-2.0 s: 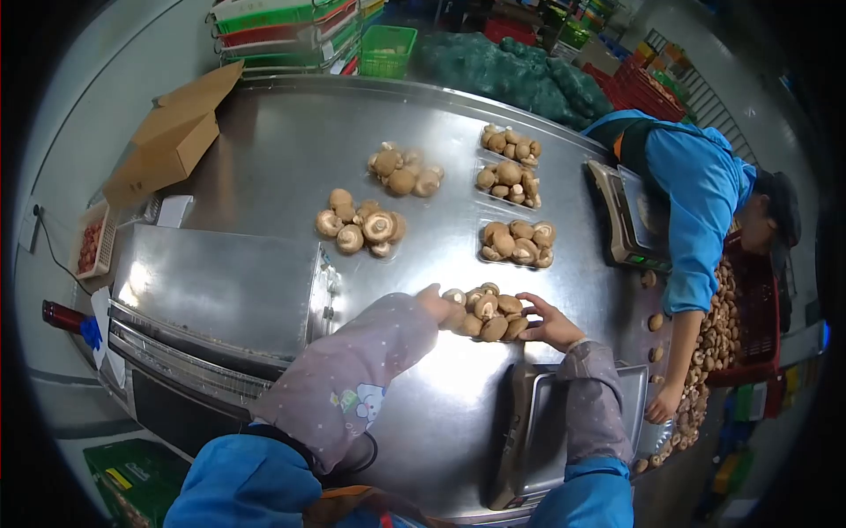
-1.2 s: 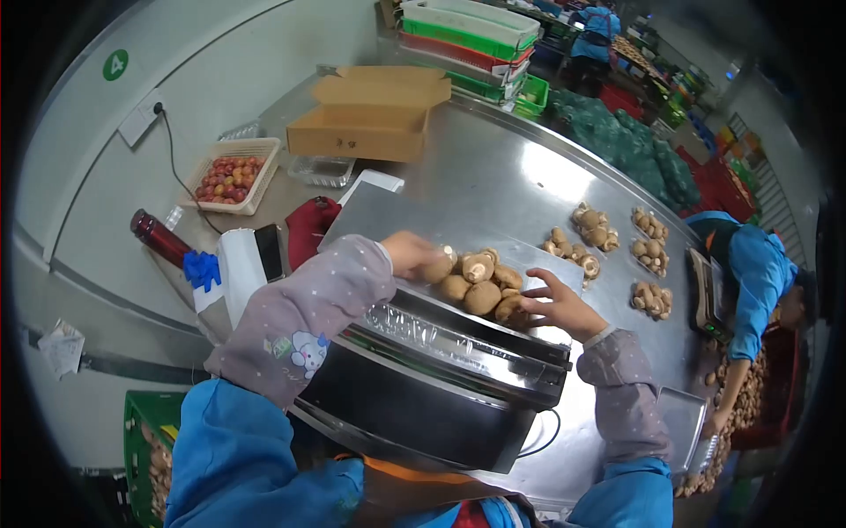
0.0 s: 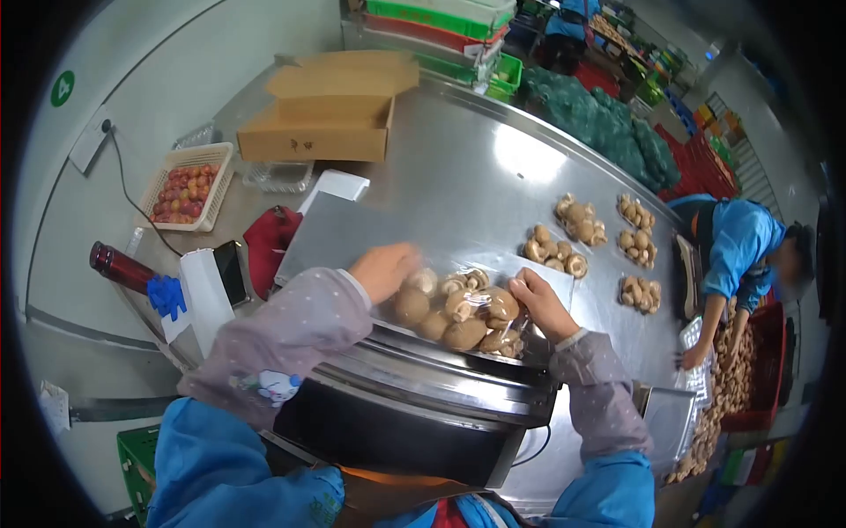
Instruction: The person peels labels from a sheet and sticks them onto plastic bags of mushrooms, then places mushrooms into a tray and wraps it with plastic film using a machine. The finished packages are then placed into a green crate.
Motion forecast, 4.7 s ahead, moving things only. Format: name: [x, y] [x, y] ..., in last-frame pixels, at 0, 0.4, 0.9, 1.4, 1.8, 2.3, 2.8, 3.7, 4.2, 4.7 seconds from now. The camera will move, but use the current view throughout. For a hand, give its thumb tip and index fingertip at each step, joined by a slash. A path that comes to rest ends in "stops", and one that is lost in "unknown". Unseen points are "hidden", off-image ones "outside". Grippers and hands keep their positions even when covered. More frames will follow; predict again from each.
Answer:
clear tray of brown mushrooms: [460, 314] [437, 397] [415, 459] [426, 464] [423, 460] [426, 464] [422, 465] [411, 461] [407, 464] [412, 506]
clear plastic wrapping film: [465, 293] [440, 371] [411, 431] [424, 443] [422, 441] [424, 446] [418, 442] [410, 438] [411, 441] [414, 350]
left hand: [418, 258]/[405, 262] [398, 338]/[379, 375] [366, 427]/[346, 425] [453, 491]/[474, 447] [452, 489]/[472, 445] [453, 489]/[472, 446] [453, 491]/[469, 449] [341, 438]/[325, 431] [335, 408]/[333, 422] [400, 447]/[410, 438]
right hand: [508, 283]/[509, 292] [494, 364]/[478, 385] [473, 450]/[482, 460] [495, 469]/[485, 468] [478, 484]/[465, 476] [612, 479]/[611, 476] [484, 444]/[476, 453] [489, 438]/[483, 445] [497, 443]/[487, 453] [423, 525]/[410, 509]

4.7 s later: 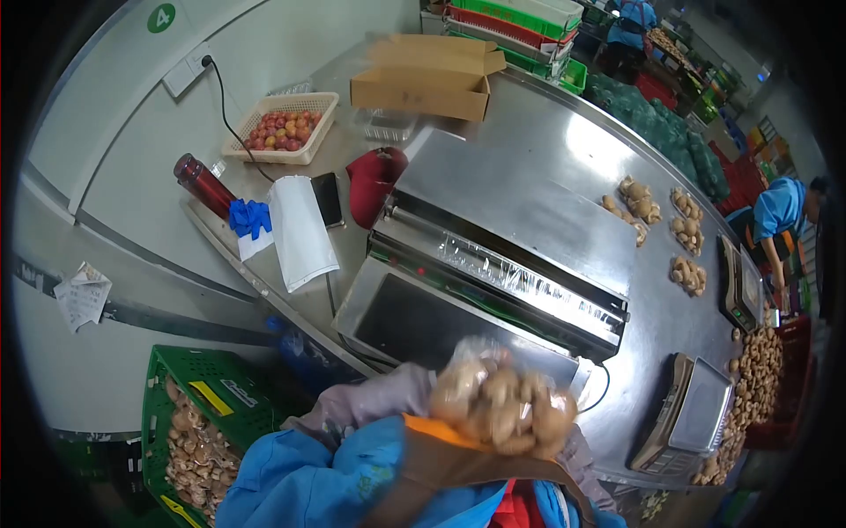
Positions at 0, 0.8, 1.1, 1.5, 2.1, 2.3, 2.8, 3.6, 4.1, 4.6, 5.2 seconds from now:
clear tray of brown mushrooms: [502, 405] [481, 499] [476, 416] [186, 462] [189, 416] [195, 424] hidden hidden hidden hidden hidden
clear tray of brown mushrooms: [687, 275] [687, 275] [687, 275] [687, 275] [687, 275] [687, 275] [687, 275] [688, 278] [633, 417] [603, 436] [597, 436]
left hand: [494, 347]/[503, 340] [522, 486]/[542, 477] [457, 452]/[462, 414] [182, 470]/[173, 446] [183, 417]/[182, 419] [190, 417]/[192, 410] [210, 367]/[197, 358] [571, 381]/[567, 385] [592, 402]/[586, 401] [596, 450]/[566, 426] [589, 439]/[569, 413]
right hand: [505, 436]/[493, 418] outside/[458, 475] [510, 428]/[496, 384] [222, 465]/[202, 432] [183, 408]/[168, 389] [173, 415]/[161, 394] [498, 401]/[497, 383] [675, 270]/[678, 266] [616, 415]/[629, 401] [636, 433]/[639, 427] [634, 438]/[635, 428]

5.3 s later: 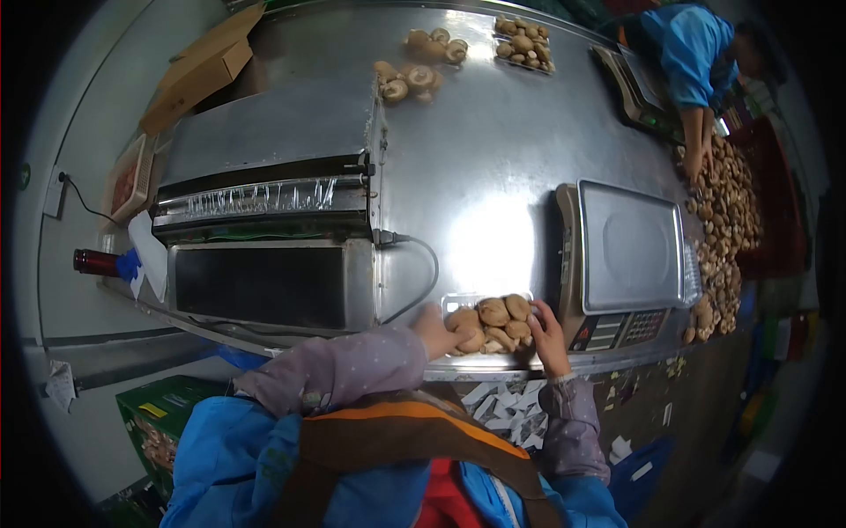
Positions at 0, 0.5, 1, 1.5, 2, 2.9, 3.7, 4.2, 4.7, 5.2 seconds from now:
clear tray of brown mushrooms: [489, 325] [308, 153] [258, 143] [268, 143] [268, 143] [268, 290] [259, 291] [236, 397] [172, 410] [202, 471]
clear plastic wrapping film: [260, 198] [260, 198] [260, 198] [265, 207] [281, 130] [274, 273] [258, 199] stops
left hand: [467, 334]/[434, 308] [266, 143]/[258, 128] [212, 146]/[219, 137] [185, 207]/[195, 198] [221, 110]/[225, 106] [223, 266]/[219, 289] [233, 263]/[233, 265] [214, 412]/[230, 375] [178, 444]/[168, 414] [187, 472]/[187, 472]
right hand: [530, 318]/[531, 305] [353, 128]/[365, 124] [284, 121]/[301, 126] [324, 190]/[324, 190] [288, 84]/[298, 81] [298, 262]/[316, 271] [232, 283]/[239, 280] [179, 351]/[177, 323] [156, 433]/[151, 393] [184, 460]/[162, 445]

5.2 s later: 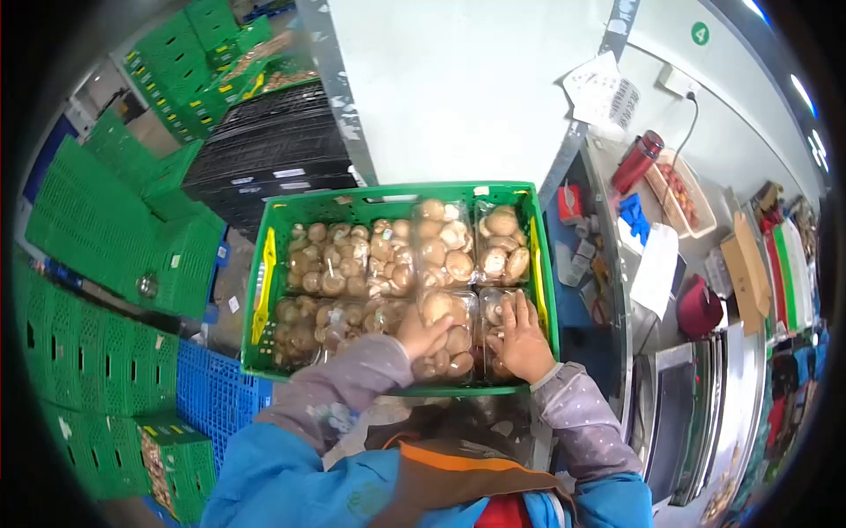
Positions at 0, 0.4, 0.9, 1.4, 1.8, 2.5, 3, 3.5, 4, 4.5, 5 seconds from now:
clear tray of large brown mushrooms: [717, 458] [717, 458] [717, 458] [717, 458] [705, 472] outside outside outside stops
left hand: [445, 316]/[430, 301] [454, 320]/[402, 294] [670, 477]/[677, 470] [656, 499]/[656, 498] [657, 498]/[658, 498] outside outside outside outside outside outside
right hand: [490, 339]/[507, 299] [486, 349]/[506, 308] [699, 481]/[710, 471] [694, 482]/[694, 481] [687, 489]/[685, 491] outside outside outside outside outside outside

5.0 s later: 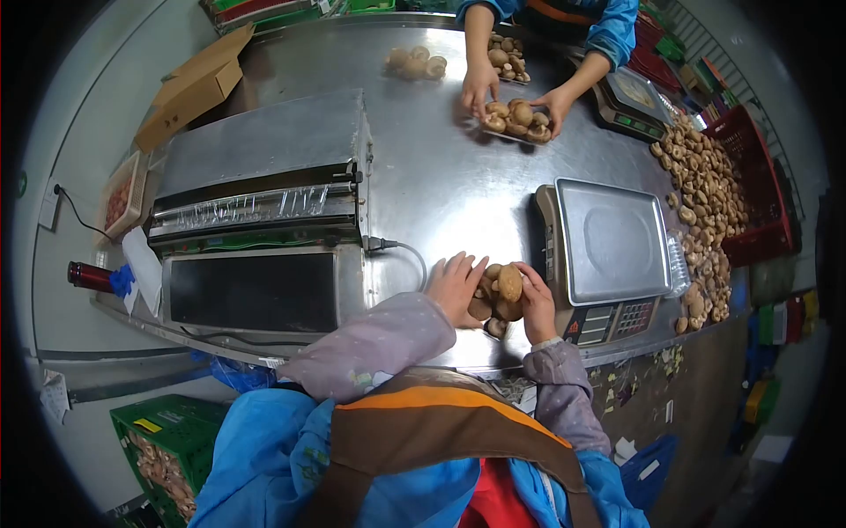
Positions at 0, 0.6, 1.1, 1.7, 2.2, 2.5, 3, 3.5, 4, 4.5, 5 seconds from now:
clear tray of large brown mushrooms: [486, 293] [478, 295] [475, 292] [484, 302] [473, 257] [295, 150] [239, 149] [239, 146] [239, 146] [242, 169] [234, 288]
clear plastic wrapping film: [251, 209] [251, 209] [251, 209] [251, 209] [251, 209] [251, 209] [251, 209] [251, 211] [254, 124] [264, 170] [246, 276]
left hand: [477, 319]/[482, 259] [443, 315]/[471, 257] [462, 326]/[481, 266] [460, 314]/[464, 252] [437, 271]/[431, 208] [270, 185]/[262, 120] [214, 170]/[217, 128] [188, 217]/[198, 205] [196, 120]/[205, 118] [219, 151]/[229, 179] [208, 276]/[206, 298]
right hand: [526, 278]/[515, 264] [493, 315]/[512, 284] [476, 306]/[496, 271] [501, 328]/[523, 285] [502, 295]/[520, 235] [323, 147]/[348, 121] [264, 139]/[292, 116] [316, 194]/[311, 191] [294, 80]/[296, 79] [273, 127]/[279, 158] [281, 265]/[304, 279]

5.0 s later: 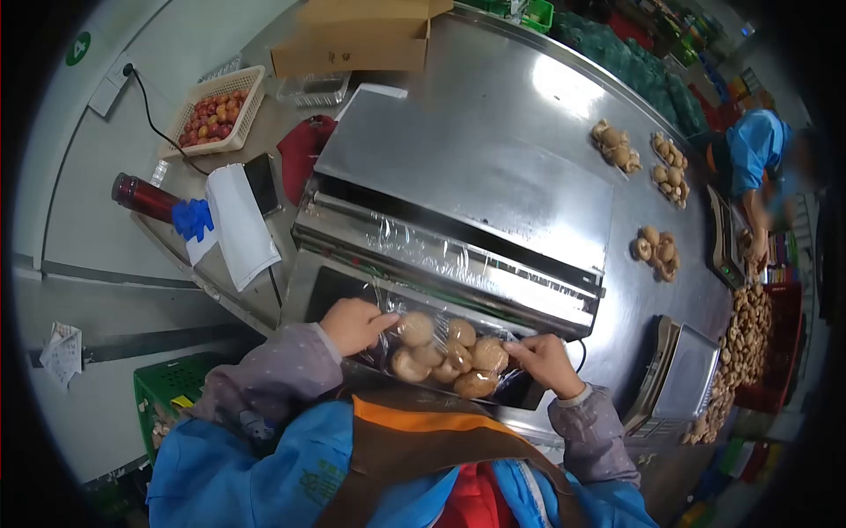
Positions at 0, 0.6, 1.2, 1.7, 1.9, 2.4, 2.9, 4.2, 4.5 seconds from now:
clear tray of large brown mushrooms: [448, 355] [445, 364] [455, 527] [371, 500] [238, 493] [226, 503] [189, 488] hidden hidden
clear tray of large brown mushrooms: [656, 252] [656, 252] [656, 252] [656, 252] [656, 252] [656, 252] [656, 252] [646, 255] [661, 235]
clear plastic wrapping film: [447, 333] [445, 346] [448, 248] [448, 248] [448, 248] [448, 248] [448, 248] [448, 248] hidden
left hand: [397, 318]/[378, 336] [387, 311]/[376, 322] [477, 524]/[523, 496] [360, 502]/[366, 488] [256, 521]/[229, 479] [218, 498]/[217, 500] [210, 494]/[196, 495] [639, 252]/[628, 215] [642, 241]/[635, 186]
right hand: [507, 345]/[515, 359] [511, 341]/[517, 357] [443, 427]/[450, 412] [402, 501]/[382, 451] [264, 501]/[241, 465] [230, 495]/[199, 477] [230, 501]/[199, 478] [668, 254]/[663, 249] [694, 230]/[683, 222]

